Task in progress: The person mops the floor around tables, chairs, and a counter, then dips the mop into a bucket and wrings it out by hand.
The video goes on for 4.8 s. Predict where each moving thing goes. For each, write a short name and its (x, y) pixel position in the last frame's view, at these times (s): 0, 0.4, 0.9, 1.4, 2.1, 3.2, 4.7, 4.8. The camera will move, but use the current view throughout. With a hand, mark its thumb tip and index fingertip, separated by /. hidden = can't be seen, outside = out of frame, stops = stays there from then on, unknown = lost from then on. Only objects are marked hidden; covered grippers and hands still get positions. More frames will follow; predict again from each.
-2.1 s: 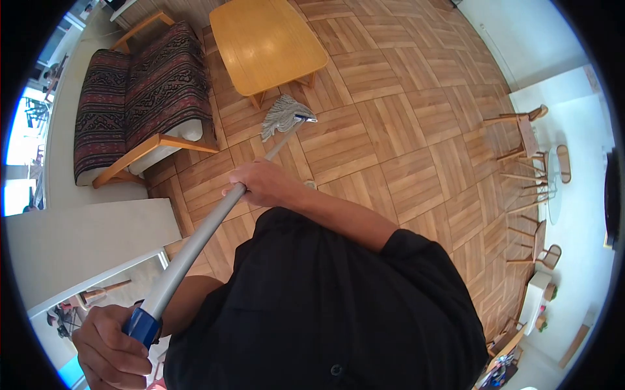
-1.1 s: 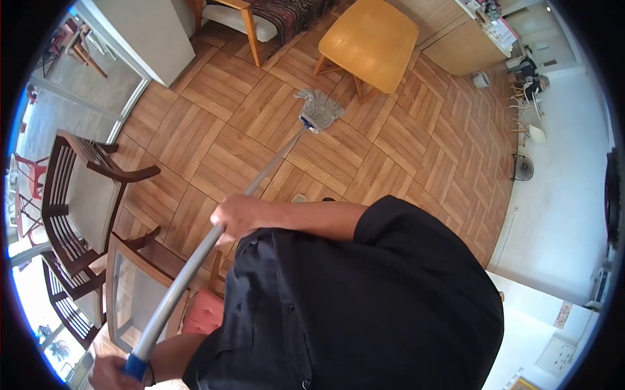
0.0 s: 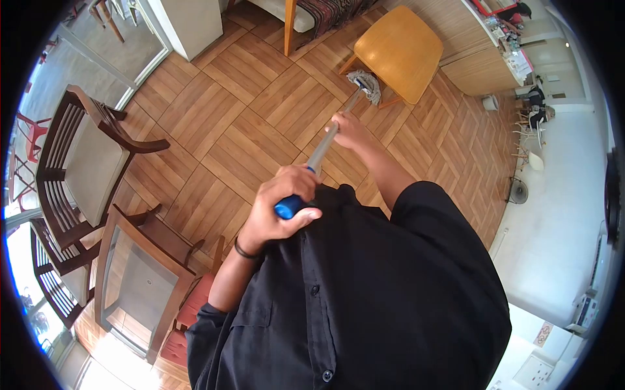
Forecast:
string mop with silver handle and blue grip: (325, 143) (306, 133) (322, 123) (319, 139) (340, 151) (464, 218) (523, 194) (523, 198)
left hand: (319, 212)/(304, 201) (112, 377)/(120, 356) (294, 163)/(280, 169) (269, 265)/(255, 246) (364, 289)/(319, 277) outside/(481, 388) (560, 257)/(562, 255) (558, 261)/(560, 260)
right hand: (331, 128)/(335, 123) (260, 182)/(269, 174) (324, 117)/(332, 117) (310, 135)/(324, 135) (332, 139)/(339, 139) (410, 217)/(414, 217) (506, 220)/(506, 216) (507, 224)/(506, 220)

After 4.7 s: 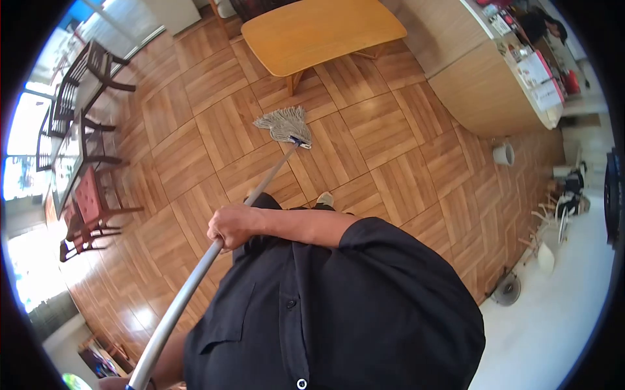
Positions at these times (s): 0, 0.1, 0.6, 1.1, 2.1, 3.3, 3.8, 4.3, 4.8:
string mop with silver handle and blue grip: (254, 196) (271, 218) (342, 309) (369, 350) (370, 226) (393, 296) (389, 242) (431, 287) (436, 144)
right hand: (222, 248)/(224, 238) (243, 268)/(243, 258) (321, 295)/(320, 293) (341, 329)/(347, 323) (353, 185)/(352, 178) (362, 256)/(369, 251) (361, 215)/(371, 208) (383, 294)/(394, 287) (401, 137)/(409, 136)

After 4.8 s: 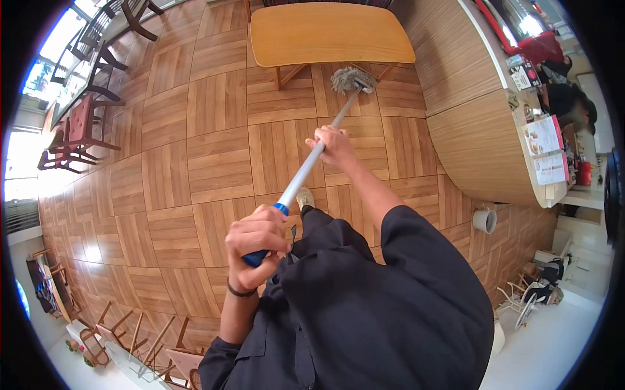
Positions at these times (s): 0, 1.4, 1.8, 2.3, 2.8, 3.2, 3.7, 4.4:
string mop with silver handle and blue grip: (316, 152) (355, 278) (383, 171) (391, 229) (405, 149) (406, 179) (383, 161) (384, 187)
left hand: (277, 263)/(285, 252) (372, 381)/(371, 385) (418, 245)/(421, 243) (435, 319)/(435, 318) (473, 234)/(455, 230) (451, 255)/(441, 250) (408, 259)/(398, 245) (371, 281)/(361, 273)
right hand: (308, 142)/(322, 145) (331, 250)/(343, 242) (358, 148)/(363, 142) (365, 196)/(370, 192) (379, 132)/(381, 131) (400, 170)/(392, 180) (388, 178)/(388, 193) (402, 237)/(402, 252)

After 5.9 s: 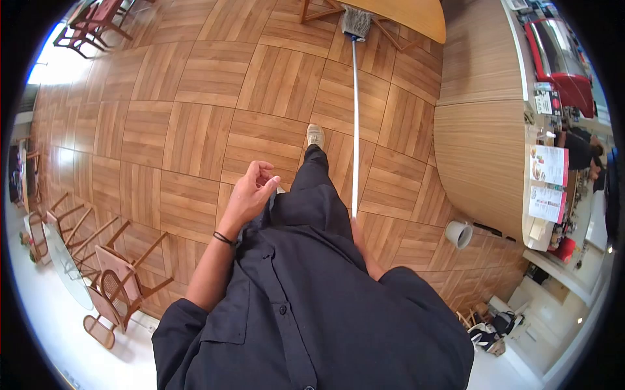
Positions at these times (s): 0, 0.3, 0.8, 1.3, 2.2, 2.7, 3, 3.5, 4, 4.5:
string mop with silver handle and blue grip: (356, 117) (359, 104) (385, 68) (389, 86) (381, 180) (443, 174) (441, 210) (412, 188) (459, 139) (447, 196)
left hand: (277, 179)/(270, 169) (290, 159)/(282, 150) (316, 103)/(307, 99) (326, 149)/(318, 141) (345, 239)/(339, 233) (391, 253)/(385, 248) (416, 255)/(409, 253) (428, 222)/(421, 222) (433, 167)/(431, 174) (469, 221)/(478, 212)
right hand: (354, 215)/(345, 230) (351, 198)/(347, 213) (386, 111)/(381, 127) (391, 122)/(385, 137) (377, 277)/(373, 285) (437, 205)/(430, 217) (439, 273)/(435, 282) (414, 302)/(409, 308) (463, 198)/(458, 214) (451, 264)/(446, 275)

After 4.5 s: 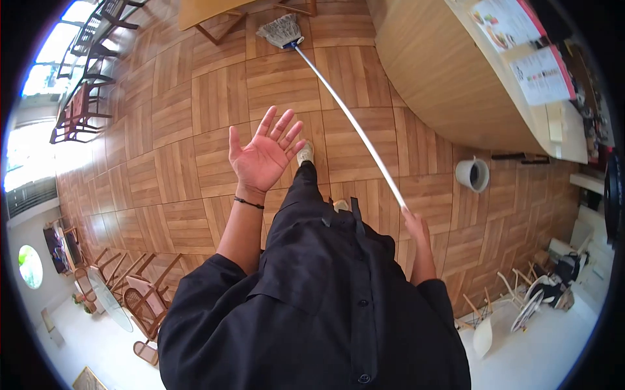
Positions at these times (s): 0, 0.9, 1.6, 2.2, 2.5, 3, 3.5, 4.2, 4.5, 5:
string mop with silver handle and blue grip: (352, 119) (354, 123) (358, 155) (373, 132) (371, 66) (352, 74) (360, 42) (371, 5) (366, 59) (372, 42)
left hand: (230, 127)/(276, 107) (273, 120)/(294, 126) (283, 223)/(286, 237) (283, 139)/(311, 162) (158, 76)/(214, 39) (178, 8)/outside outside outside (250, 8)/(258, 16) (290, 68)/(288, 80)
right hand: (403, 207)/(409, 226) (369, 248)/(371, 256) (382, 295)/(379, 306) (379, 242)/(371, 260) (390, 112)/(385, 131) (381, 192)/(376, 212) (382, 127)/(374, 150) (383, 44)/(384, 53) (391, 165)/(389, 186) (398, 124)/(398, 149)

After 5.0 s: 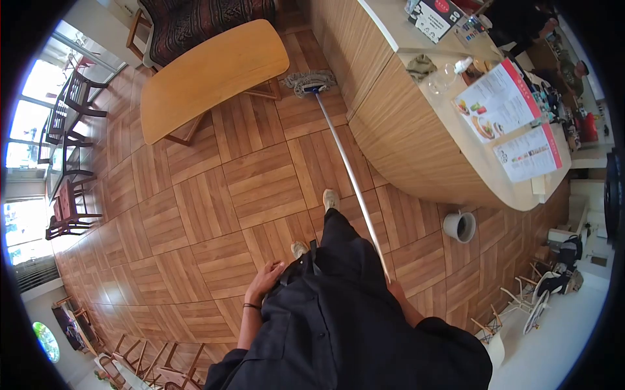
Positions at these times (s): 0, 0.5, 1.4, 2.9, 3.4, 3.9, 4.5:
string mop with silver handle and blue grip: (351, 174) (338, 89) (354, 210) outside outside (428, 365) (471, 380)
left hand: (282, 264)/(281, 262) (279, 235)/(280, 238) (287, 304)/(286, 306) outside unknown
right hand: (384, 273)/(386, 289) (345, 118)/(349, 134) (401, 351)/(406, 357) outside/(357, 389) unknown

